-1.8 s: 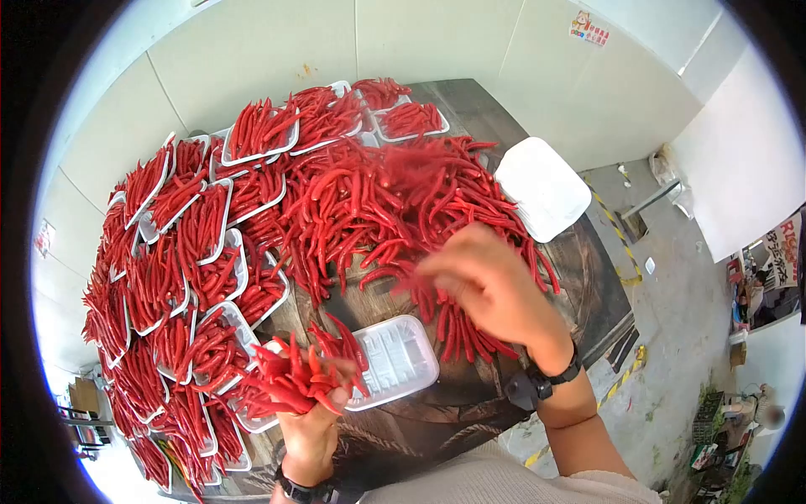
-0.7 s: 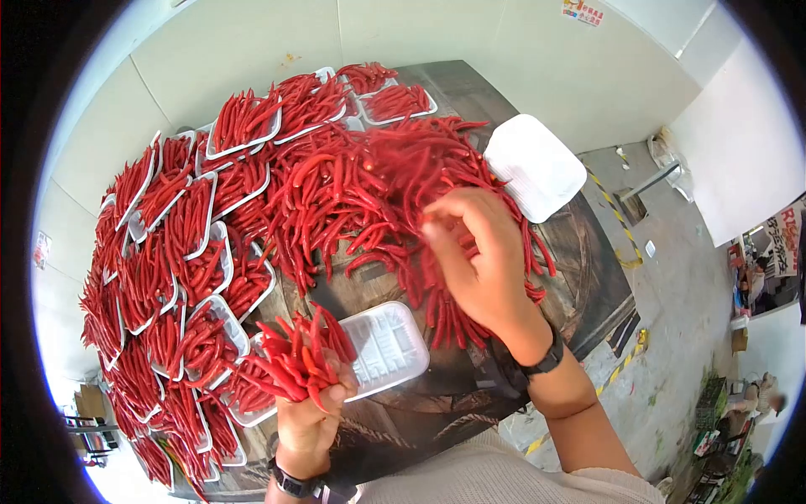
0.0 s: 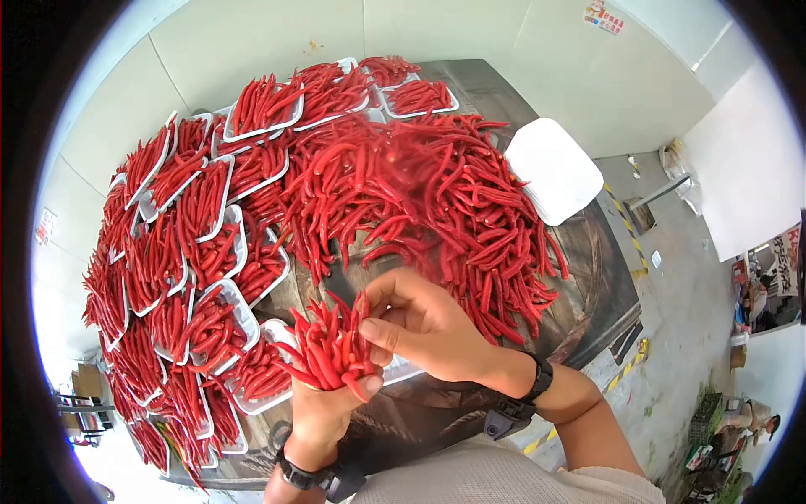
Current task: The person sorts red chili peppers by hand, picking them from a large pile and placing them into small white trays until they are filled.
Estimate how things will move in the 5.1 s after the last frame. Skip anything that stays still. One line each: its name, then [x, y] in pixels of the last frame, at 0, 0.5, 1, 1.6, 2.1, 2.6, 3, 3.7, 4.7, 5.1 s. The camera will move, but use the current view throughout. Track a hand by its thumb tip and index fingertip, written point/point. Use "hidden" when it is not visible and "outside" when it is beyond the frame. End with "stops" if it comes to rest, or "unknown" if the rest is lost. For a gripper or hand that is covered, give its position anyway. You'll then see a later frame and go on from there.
bunch of red chili peppers: [330, 348] [357, 355] [387, 349] [385, 323] [370, 329] [361, 330] [362, 331] [366, 340] [381, 324] [381, 324]
left hand: [380, 381]/[352, 328] [398, 385]/[363, 328] [418, 390]/[382, 335] [328, 341]/[304, 314] [342, 344]/[319, 305] [374, 352]/[333, 301] [372, 346]/[347, 298] [379, 354]/[347, 295] [388, 364]/[323, 302] [362, 372]/[321, 326]
right hand: [365, 330]/[360, 309] [354, 410]/[336, 283] [350, 380]/[346, 348] [364, 325]/[365, 300] [351, 317]/[358, 278] [369, 292]/[375, 266] [364, 299]/[371, 264] [362, 317]/[360, 260] [461, 221]/[460, 206] [510, 204]/[515, 190]

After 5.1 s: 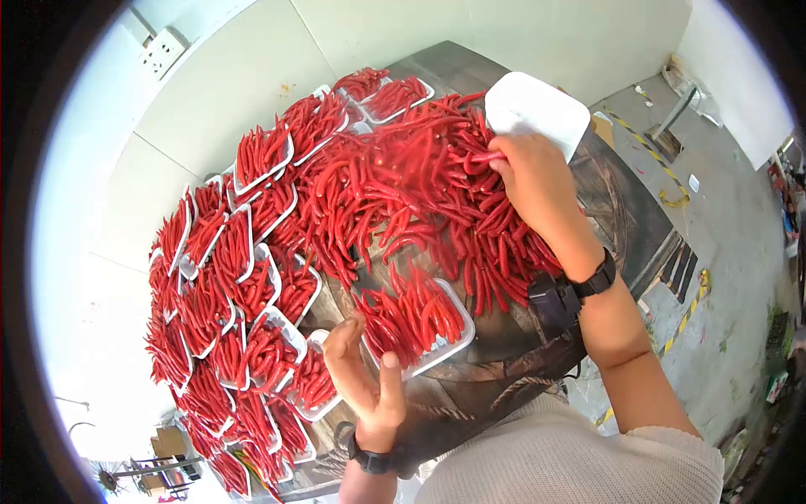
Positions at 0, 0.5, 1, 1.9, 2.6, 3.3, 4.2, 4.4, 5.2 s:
bunch of red chili peppers: [489, 156] [351, 311] [299, 343] [336, 357] [331, 346] [337, 351] [329, 351] [328, 343] [317, 355]
left hand: [390, 356]/[345, 323] [361, 357]/[367, 311] [298, 340]/[306, 332] [368, 367]/[353, 351] [342, 344]/[348, 344] [352, 349]/[358, 341] [348, 346]/[357, 346] [343, 345]/[354, 325] [333, 349]/[350, 353]
right hand: [498, 165]/[498, 150] [392, 335]/[377, 321] [429, 236]/[421, 227] [392, 279]/[393, 264] [386, 368]/[377, 358] [417, 228]/[424, 216] [427, 220]/[428, 214] [373, 326]/[374, 305] [450, 177]/[452, 170]

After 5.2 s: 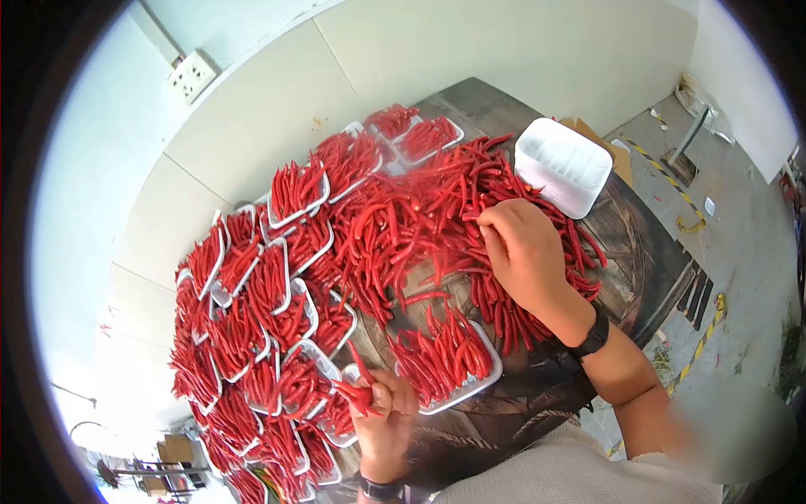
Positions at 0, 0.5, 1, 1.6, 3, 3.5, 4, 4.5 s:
bunch of red chili peppers: [359, 391] [397, 387] [379, 382] [406, 387] [372, 388] [380, 384] [370, 387] [396, 396]
left hand: [376, 386]/[389, 389] [418, 386]/[427, 378] [399, 381]/[408, 379] [421, 383]/[428, 373] [396, 380]/[396, 376] [396, 376]/[399, 352] [396, 380]/[392, 372] [434, 395]/[422, 378]
right hand: [485, 230]/[487, 223] [428, 364]/[424, 341] [485, 260]/[486, 251] [420, 339]/[418, 321] [457, 272]/[446, 265] [419, 360]/[415, 348] [467, 272]/[467, 261] [424, 382]/[408, 362]

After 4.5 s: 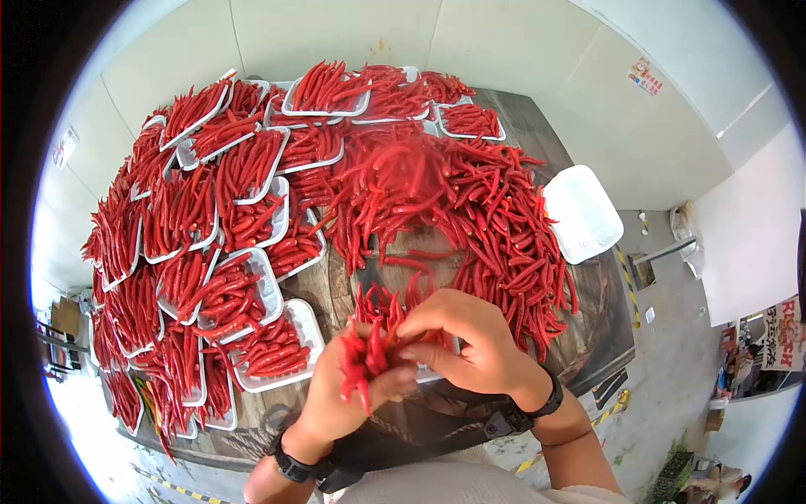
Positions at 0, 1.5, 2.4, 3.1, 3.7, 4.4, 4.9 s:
bunch of red chili peppers: [365, 359] [332, 337] [342, 332] [370, 342] [416, 377] [465, 335] [484, 337]
left hand: [409, 371]/[396, 347] [362, 343]/[364, 334] [365, 344]/[372, 326] [397, 370]/[402, 354] [440, 422]/[438, 364] [341, 333]/[343, 326] [360, 370]/[347, 357]
right hand: [408, 353]/[405, 325] [441, 259]/[444, 251] [451, 320]/[454, 301] [433, 337]/[427, 303] [388, 419]/[394, 369] [452, 296]/[456, 295] [471, 304]/[475, 304]

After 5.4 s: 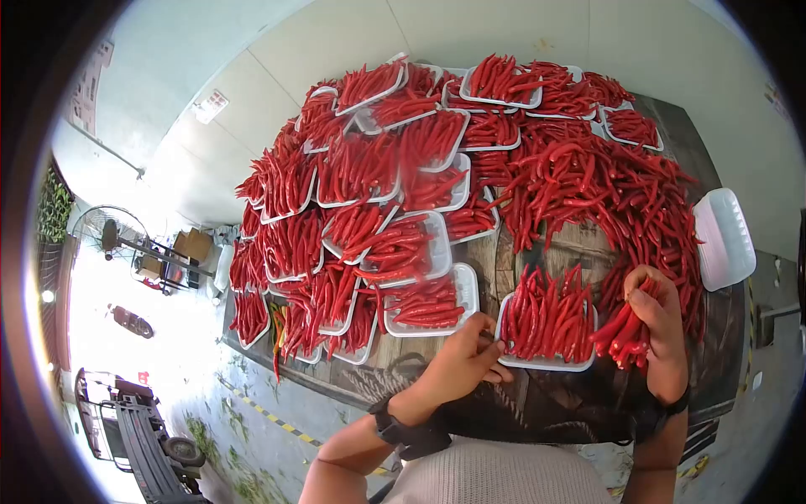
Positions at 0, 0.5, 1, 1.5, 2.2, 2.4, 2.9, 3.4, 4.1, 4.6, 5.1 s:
white plastic tray: [547, 330] [462, 256] [308, 128] [321, 134] stops
white plastic tray: [727, 238] [727, 238] [727, 238] [727, 238] [727, 238] [727, 240] [734, 234] [691, 223] [545, 340] [539, 340] [552, 339]
bunch of red chili peppers: [549, 318] [457, 236] [303, 120] [317, 126] stops
bunch of red chili peppers: [626, 330] [635, 333] [614, 342] [619, 339] [630, 364] [621, 370] [629, 365] [660, 401] [558, 330] [533, 317] [538, 315]
left hand: [502, 344]/[497, 335] [400, 287]/[397, 272] [279, 160]/[279, 159] [291, 158]/[285, 155] [709, 178]/[692, 166] [718, 200]/[705, 183] [723, 188]/[710, 173] [639, 188]/[610, 184] [503, 346]/[490, 345] [517, 347]/[508, 331] [522, 352]/[509, 335]
right hand: [629, 295]/[629, 296] [647, 296]/[638, 295] [609, 314]/[607, 311] [611, 308]/[612, 306] [604, 356]/[603, 345] [596, 358]/[598, 337] [607, 356]/[604, 332] [630, 397]/[629, 376] [546, 310]/[562, 309] [527, 316]/[548, 286] [569, 345]/[581, 332]

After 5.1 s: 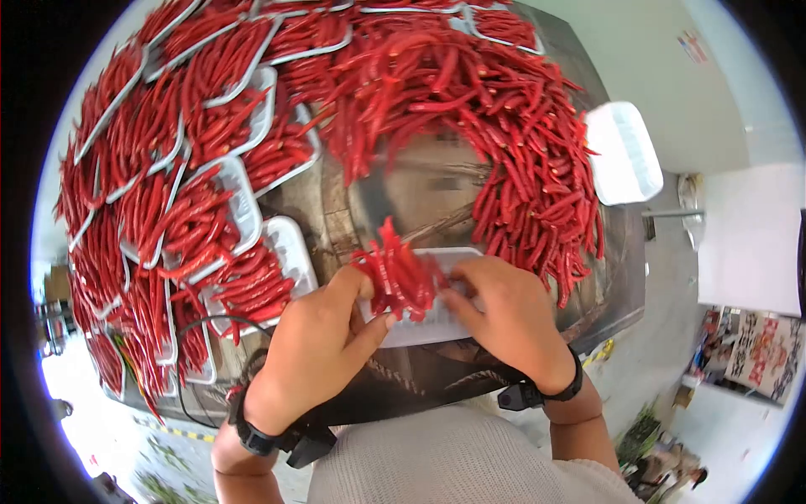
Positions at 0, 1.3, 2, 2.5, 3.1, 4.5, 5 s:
bunch of red chili peppers: [398, 275] [397, 296] stops
small bunch of red chili peppers: hidden [390, 237] [382, 245] [342, 225] [368, 246] [358, 239] [363, 233]
left hand: [389, 324]/[364, 306] [407, 247]/[423, 225] [395, 254]/[415, 257] [348, 225]/[379, 217] [379, 248]/[402, 232] [379, 260]/[390, 254] [384, 250]/[400, 228]
right hand: [449, 296]/[460, 276] [410, 268]/[410, 248] [499, 165]/[514, 152] [421, 246]/[430, 222] [419, 248]/[417, 225] [542, 187]/[552, 184] [409, 268]/[414, 254]

